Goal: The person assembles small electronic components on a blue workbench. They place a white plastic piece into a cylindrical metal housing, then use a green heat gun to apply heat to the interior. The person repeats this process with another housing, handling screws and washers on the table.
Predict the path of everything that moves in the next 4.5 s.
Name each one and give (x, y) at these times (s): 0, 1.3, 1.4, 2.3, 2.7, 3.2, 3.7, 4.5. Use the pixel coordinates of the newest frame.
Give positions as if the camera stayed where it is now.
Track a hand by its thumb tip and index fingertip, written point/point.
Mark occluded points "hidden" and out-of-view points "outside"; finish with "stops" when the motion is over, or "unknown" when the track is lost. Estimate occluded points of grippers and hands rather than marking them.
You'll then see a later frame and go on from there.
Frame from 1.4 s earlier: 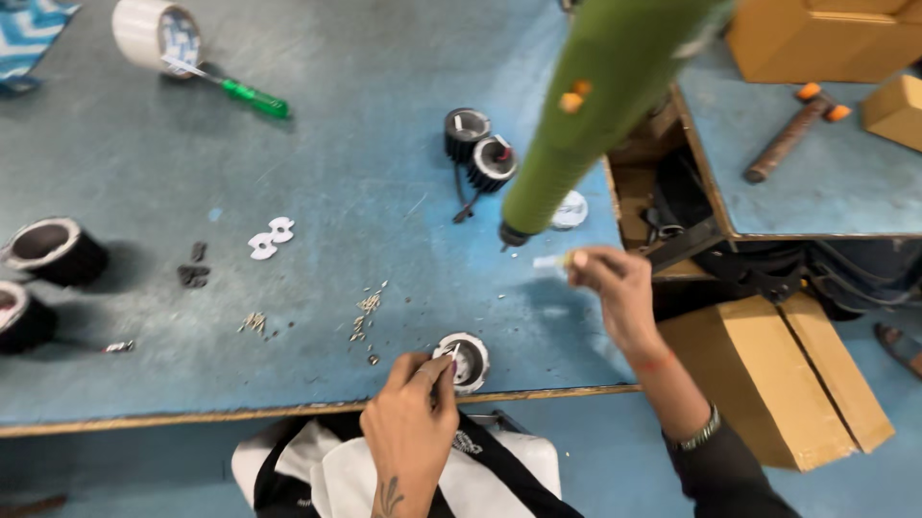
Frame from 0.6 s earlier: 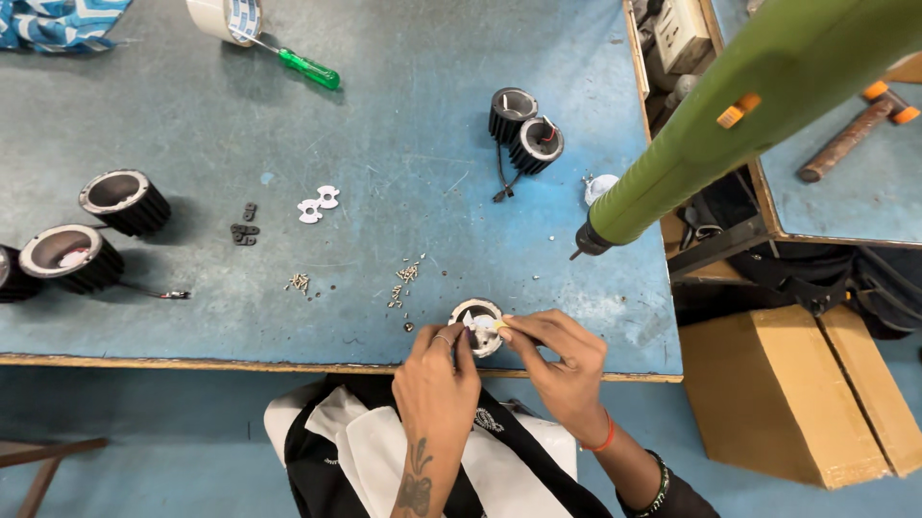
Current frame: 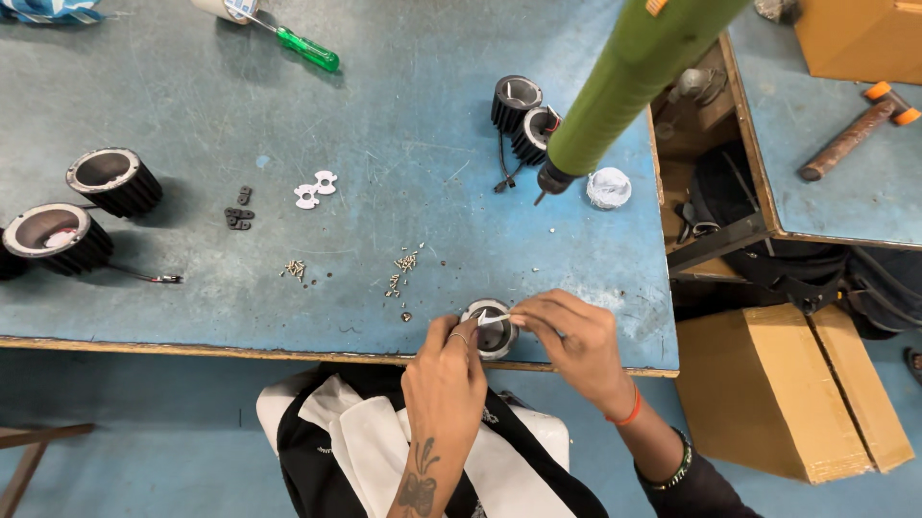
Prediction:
black cylindrical metal lamp housing with wired LED: (488, 329) (506, 322) (507, 320) (513, 312) (514, 308) (518, 303) (518, 297) (517, 291)
thin paste applicator stick: (497, 319) (508, 299) (509, 298) (518, 287) (525, 287) (526, 279) (528, 274) (529, 268)
left hand: (471, 335)/(470, 325) (474, 336)/(487, 312) (476, 337)/(487, 311) (483, 328)/(491, 300) (485, 327)/(494, 298) (489, 320)/(498, 291) (490, 316)/(499, 287) (493, 307)/(498, 284)
right hand: (523, 315)/(518, 305) (521, 281)/(516, 278) (523, 279)/(517, 278) (536, 269)/(524, 265) (546, 275)/(532, 272) (546, 264)/(532, 260) (549, 266)/(535, 258) (546, 259)/(536, 254)

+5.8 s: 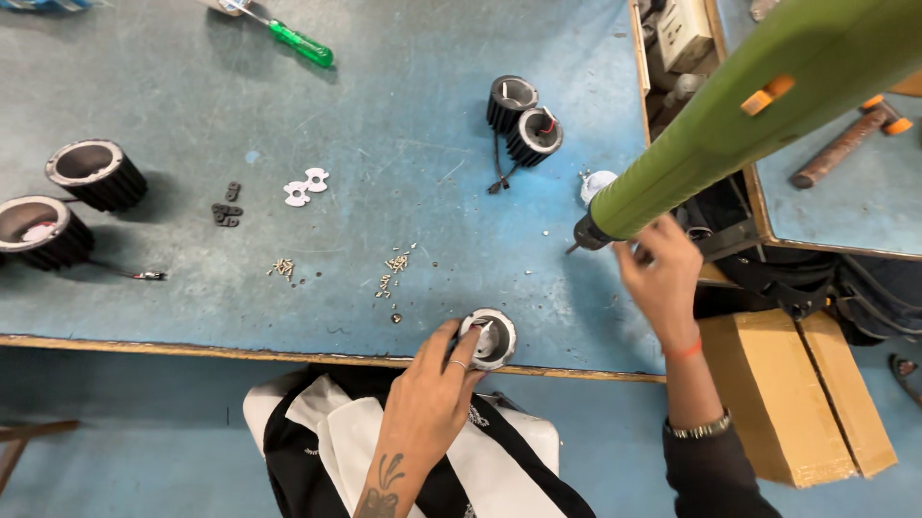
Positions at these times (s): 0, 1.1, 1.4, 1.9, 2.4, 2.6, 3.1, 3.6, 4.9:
black cylindrical metal lamp housing with wired LED: (488, 338) (504, 361) stops
left hand: (481, 373)/(471, 329) (497, 388)/(493, 352) (486, 396)/(489, 357) (472, 406)/(484, 364) (484, 395)/(486, 362) (484, 395)/(487, 362) (476, 397)/(486, 360) stops
right hand: (616, 242)/(618, 226) (503, 342)/(506, 337) (500, 351)/(477, 327) (497, 355)/(493, 335) (501, 358)/(488, 337) (503, 357)/(488, 334) (504, 353)/(497, 328) (509, 351)/(508, 348) (524, 361)/(518, 356)

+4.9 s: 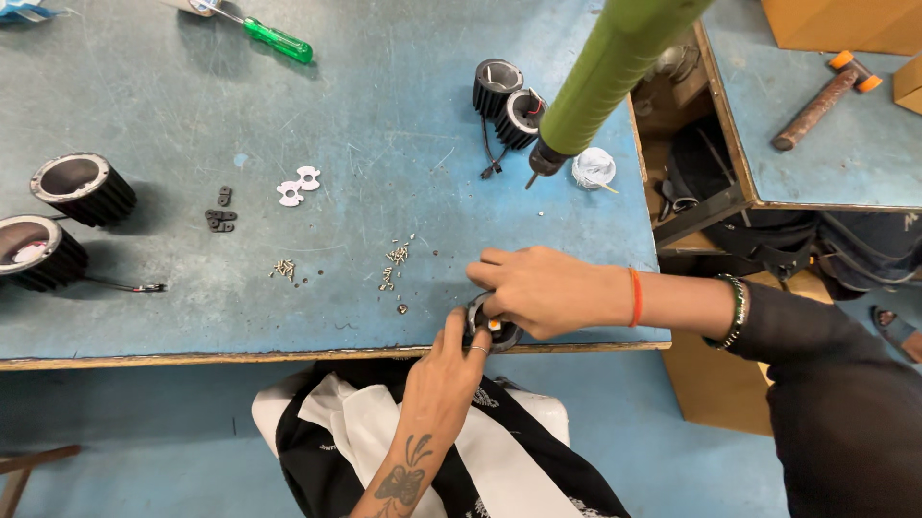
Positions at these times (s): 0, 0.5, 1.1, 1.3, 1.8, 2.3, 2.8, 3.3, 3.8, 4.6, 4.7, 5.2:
white notched plastic disc: (307, 177) (307, 177) (307, 177) (307, 177) (307, 177) (307, 177) (307, 177) (307, 177) (307, 177) (307, 177) (307, 177) (320, 191)
left hand: (465, 363)/(478, 327) (460, 362)/(470, 320) (457, 370)/(471, 338) (456, 370)/(471, 341) (457, 374)/(472, 337) (456, 376)/(469, 337) (452, 379)/(468, 330) (458, 367)/(470, 331) (455, 370)/(466, 329) (472, 355)/(476, 327) (478, 353)/(480, 329) (486, 357)/(489, 333)
right hand: (512, 320)/(506, 317) (496, 330)/(500, 316) (505, 332)/(505, 320) (501, 330)/(501, 316) (501, 332)/(498, 319) (499, 341)/(500, 329) (499, 330)/(497, 319) (500, 327)/(489, 316) (495, 329)/(492, 318) (453, 235)/(441, 226) (415, 219)/(402, 210) (314, 206)/(308, 181)

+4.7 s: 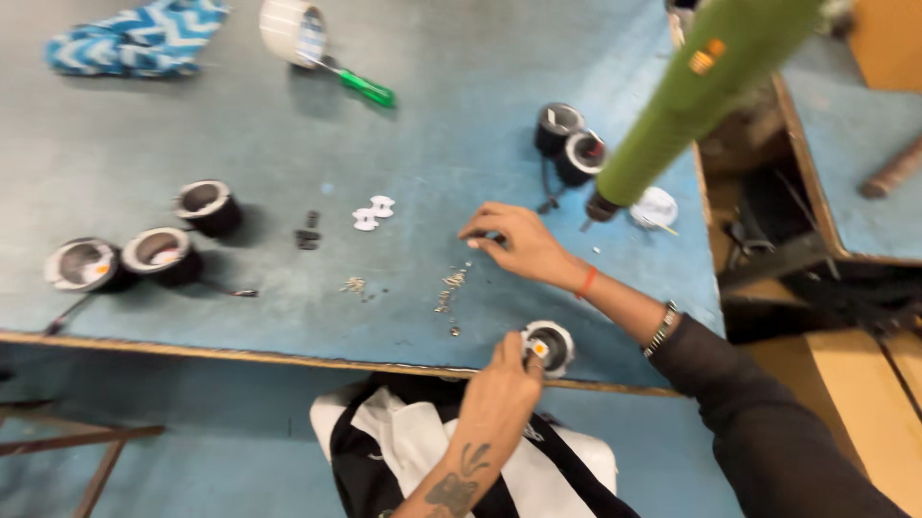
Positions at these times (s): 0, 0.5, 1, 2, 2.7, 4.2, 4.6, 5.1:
white notched plastic disc: (382, 206) (387, 213) (539, 342) (537, 358) (552, 342) (537, 349) stops
left hand: (522, 378)/(526, 354) (529, 382)/(534, 359) (517, 389)/(527, 358) (522, 399)/(528, 369) (526, 386)/(526, 362) (529, 377)/(523, 357) (544, 390)/(530, 348) (540, 385)/(532, 359)
right hand: (471, 243)/(460, 234) (382, 226)/(380, 204) (560, 350)/(546, 335) (575, 381)/(562, 368) (584, 344)/(577, 332) (582, 373)/(549, 347) (586, 379)/(559, 351) (582, 383)/(556, 360)

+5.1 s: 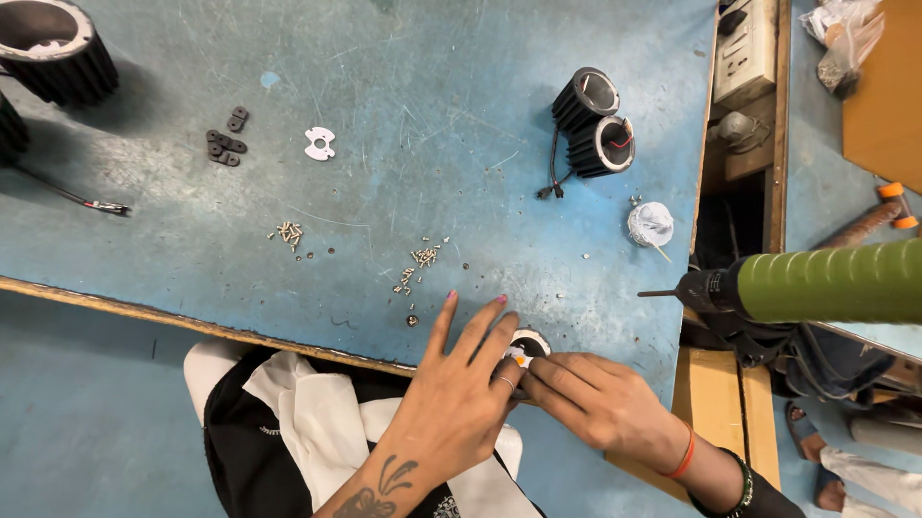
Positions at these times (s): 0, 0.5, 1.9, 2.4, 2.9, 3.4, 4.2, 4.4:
black cylindrical metal lamp housing with wired LED: (524, 358) (522, 360) (514, 359) (512, 352) (508, 350) (496, 355) (503, 354) (503, 352)
white notched plastic disc: (519, 357) (516, 357) (511, 357) (506, 353) (500, 347) (495, 341) (499, 339) (503, 336)
left hand: (509, 397)/(506, 368) (496, 391)/(504, 367) (497, 378)/(495, 352) (482, 365)/(486, 345) (478, 350)/(477, 343) (465, 342)/(477, 336) (475, 341)/(480, 338) (475, 335)/(482, 335)
right hand: (550, 401)/(530, 372) (557, 403)/(535, 371) (549, 371)/(532, 358) (539, 360)/(523, 352) (530, 349)/(516, 345) (516, 350)/(514, 342) (521, 348)/(510, 340) (523, 346)/(514, 337)

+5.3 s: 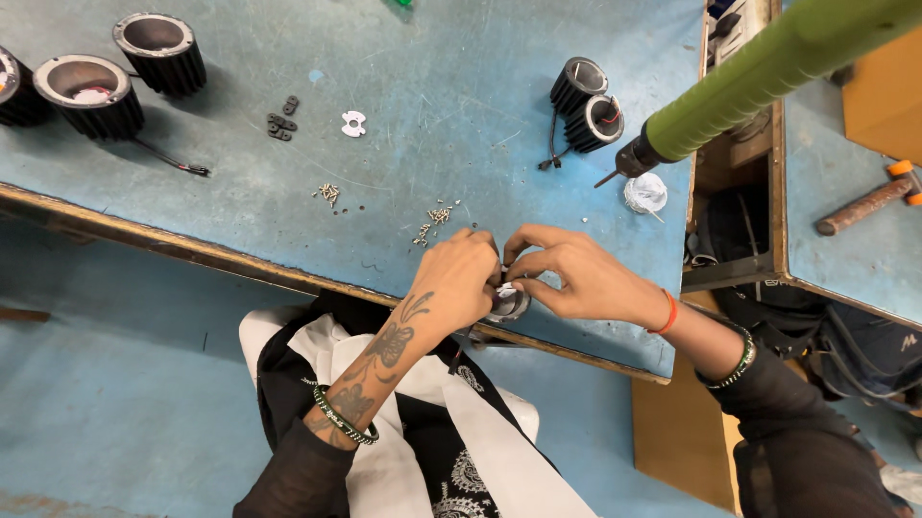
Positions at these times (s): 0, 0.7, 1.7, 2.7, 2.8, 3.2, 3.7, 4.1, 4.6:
white notched plastic disc: (506, 289) (501, 288) (492, 287) stops
right hand: (525, 289)/(510, 283) (516, 291)/(500, 278) (501, 284)/(503, 271) (497, 284)/(490, 269) (496, 286)/(490, 275) (503, 295)/(496, 281) (502, 294)/(498, 277) (503, 293)/(490, 280) (501, 292)/(489, 276)

